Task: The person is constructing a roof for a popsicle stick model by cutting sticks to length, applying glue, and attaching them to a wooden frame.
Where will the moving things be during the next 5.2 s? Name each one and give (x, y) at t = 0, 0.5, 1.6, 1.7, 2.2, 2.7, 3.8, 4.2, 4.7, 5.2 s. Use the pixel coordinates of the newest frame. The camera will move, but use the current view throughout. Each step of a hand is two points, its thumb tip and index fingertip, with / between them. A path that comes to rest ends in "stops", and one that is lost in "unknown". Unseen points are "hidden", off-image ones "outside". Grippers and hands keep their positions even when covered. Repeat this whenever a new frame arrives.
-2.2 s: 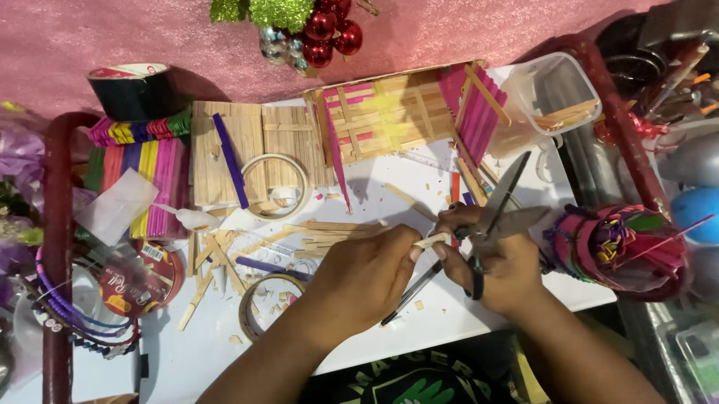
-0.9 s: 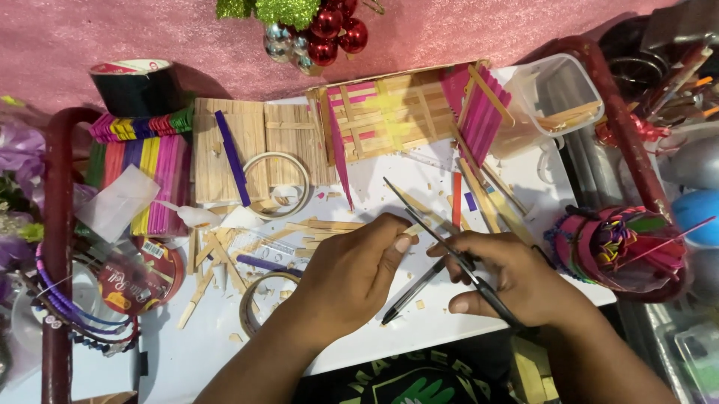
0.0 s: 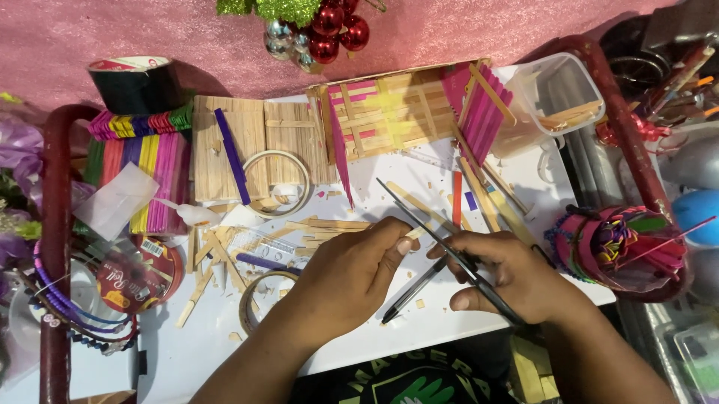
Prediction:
black-handled scissors: (449, 250) (450, 249) (522, 215) (520, 213) (465, 237) (451, 248) (449, 248) (446, 246) (432, 214) (473, 212)
left hand: (404, 246)/(401, 251) (408, 243)/(398, 258) (391, 222)/(375, 203) (391, 230)/(391, 207) (388, 231)/(406, 227) (392, 237)/(404, 221) (391, 240)/(404, 232) (397, 236)/(409, 229) (363, 241)/(376, 231) (405, 242)/(418, 235)
right hand: (450, 306)/(433, 258) (445, 296)/(443, 265) (458, 233)/(471, 207) (461, 234)/(475, 208) (441, 278)/(446, 242) (442, 298)/(428, 249) (442, 297)/(432, 257) (437, 292)/(435, 252) (453, 241)/(435, 201) (452, 235)/(456, 211)

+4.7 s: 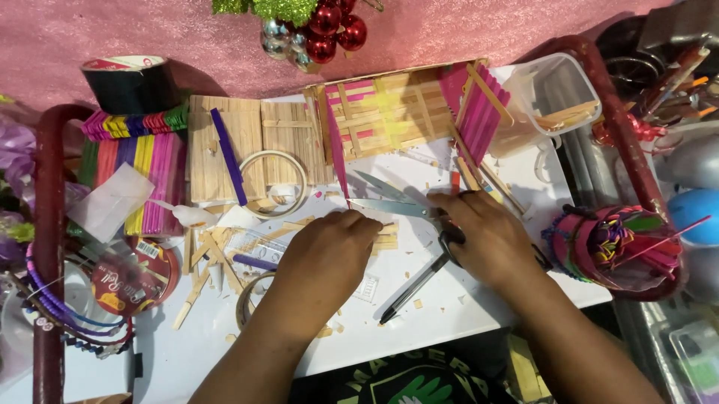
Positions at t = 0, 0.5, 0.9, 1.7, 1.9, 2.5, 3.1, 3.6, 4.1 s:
black-handled scissors: (429, 213) (470, 211) (459, 246) (497, 203) (487, 214) (474, 202) (538, 157) (539, 161) (468, 199)
plain wooden popsicle stick: (419, 207) (422, 210) (433, 264) (431, 233) (427, 238) (424, 230) (441, 191) (434, 194) (414, 216)
left hand: (360, 241)/(373, 231) (402, 242)/(416, 235) (409, 251)/(414, 261) (419, 247)/(418, 237) (431, 255)/(428, 247) (421, 238)/(413, 227) (391, 214)/(397, 206) (386, 212)/(389, 205) (403, 227)/(403, 217)
right hand: (451, 240)/(433, 200) (450, 234)/(453, 211) (450, 269)/(447, 252) (454, 230)/(460, 192) (445, 231)/(448, 205) (431, 237)/(435, 204) (472, 176)/(491, 152) (475, 180)/(493, 154) (416, 214)/(424, 188)

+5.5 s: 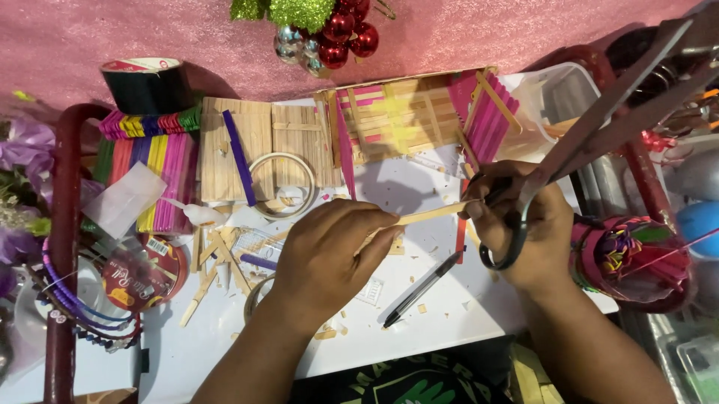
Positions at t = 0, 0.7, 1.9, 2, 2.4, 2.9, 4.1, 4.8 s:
black-handled scissors: (537, 180) (476, 219) (453, 253) (452, 253) (449, 253) (454, 253) (504, 226) (467, 255)
plain wooden popsicle stick: (427, 215) (419, 235) stops
left hand: (397, 230)/(397, 220) (414, 241)/(414, 245) (406, 243)/(415, 244) (405, 243)/(413, 247) (408, 246)/(413, 250) (413, 246)/(420, 249) (394, 231)/(399, 197) (405, 248)/(409, 245)
right hand: (470, 200)/(484, 177) (431, 232)/(442, 207) (454, 307)/(427, 253) (453, 306)/(429, 253) (451, 306)/(430, 258) (442, 296)/(433, 253) (464, 239)/(466, 201) (455, 307)/(440, 252)

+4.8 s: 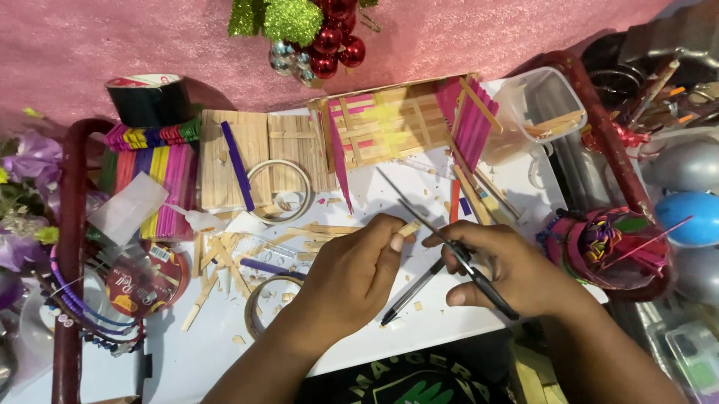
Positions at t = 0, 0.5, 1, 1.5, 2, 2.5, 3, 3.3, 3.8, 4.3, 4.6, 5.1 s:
black-handled scissors: (453, 247) (446, 248) (446, 247) (428, 253) (313, 245) (280, 221) (242, 196) (231, 201) (231, 212) stops
plain wooden popsicle stick: (406, 231) (404, 230) (406, 229) (377, 244) (262, 241) (151, 246) (158, 258) (171, 267) (240, 266) (258, 259) (232, 255) (296, 261)
bunch of cut plain popsicle sticks: (326, 236) (326, 236) (326, 236) (326, 236) (326, 236) (326, 236) (326, 236) (326, 236) (326, 236) (334, 254) (330, 251) (384, 216)
left hand: (395, 244)/(400, 241) (393, 243)/(402, 242) (399, 239)/(412, 238) (415, 262)/(413, 238) (292, 247)/(304, 231) (154, 257)/(171, 218) (171, 269)/(196, 245) (171, 276)/(207, 255) (233, 276)/(263, 260) (248, 267)/(270, 273) (226, 267)/(252, 249) (295, 275)/(322, 254)
right hand: (446, 300)/(430, 249) (440, 298)/(434, 267) (441, 294)/(428, 261) (412, 309)/(425, 270) (362, 299)/(340, 250) (294, 256)/(279, 228) (245, 204)/(235, 193) (237, 216)/(234, 194) (351, 275)/(337, 224) (374, 263)/(369, 245) (373, 267)/(370, 245) (392, 231)/(392, 239)

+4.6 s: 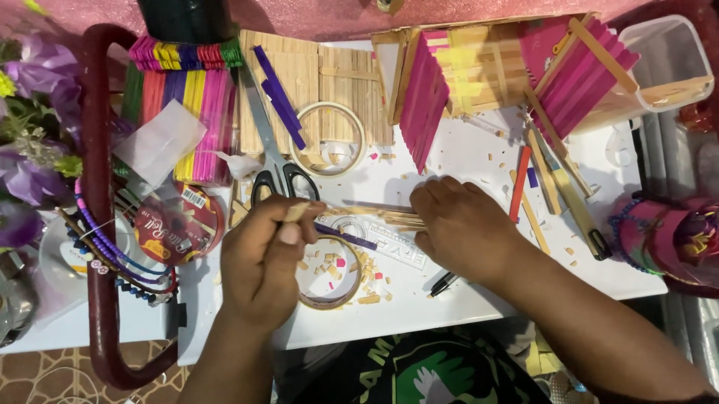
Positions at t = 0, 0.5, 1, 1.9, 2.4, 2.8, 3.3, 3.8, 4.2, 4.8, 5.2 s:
plain wooden popsicle stick: (295, 213) (372, 228) (506, 157) (453, 213) (516, 148) hidden hidden hidden hidden hidden hidden
bunch of cut plain popsicle sticks: (388, 215) (492, 186) (557, 177) (558, 168) (606, 152) (627, 178) (613, 181) (619, 186) (617, 181) (572, 206) (570, 199)
left hand: (291, 227)/(316, 208) (375, 245)/(399, 221) (491, 234)/(503, 218) (460, 226)/(471, 205) (519, 170)/(503, 159) (538, 289)/(556, 110) (527, 262)/(551, 143) (531, 312)/(590, 145) (555, 279)/(573, 153) (557, 222)/(581, 190) (555, 227)/(590, 209)
right hand: (423, 235)/(423, 210) (472, 201)/(469, 209) (502, 191)/(482, 182) (499, 184)/(473, 184) (533, 183)/(509, 214) (538, 206)/(520, 236) (547, 184)/(533, 215) (535, 199)/(534, 260) (522, 205)/(509, 234) (483, 265)/(504, 263) (468, 236)/(445, 224)

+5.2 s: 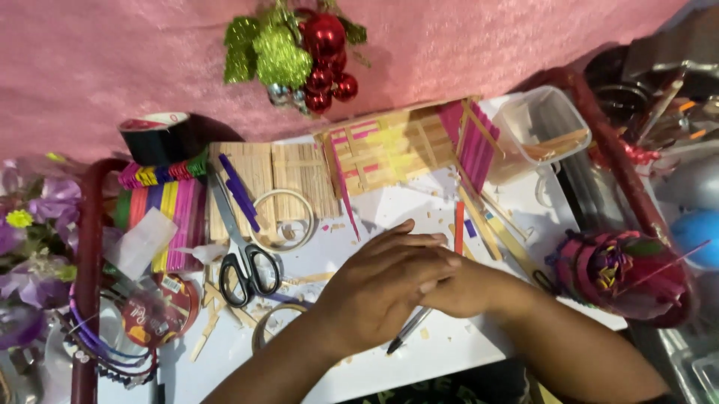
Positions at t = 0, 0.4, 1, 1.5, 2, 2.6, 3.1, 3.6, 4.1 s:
bunch of cut plain popsicle sticks: (415, 263) (423, 256) (424, 261) (420, 258) (424, 262) (427, 277) (428, 274) (423, 267) (418, 266)
left hand: (430, 281)/(452, 263) (455, 336)/(440, 238) (452, 312)/(443, 238) (426, 283)/(444, 237) (437, 285)/(447, 239) (457, 321)/(439, 254) (457, 305)/(430, 235) (457, 306)/(429, 233) (427, 281)/(428, 230)
right hand: (400, 291)/(384, 281) (403, 273)/(406, 294) (404, 277)/(415, 304) (397, 263)/(406, 292) (397, 264)/(410, 293) (431, 264)/(404, 276) (430, 257)/(401, 293) (428, 255)/(428, 312) (417, 256)/(403, 290)

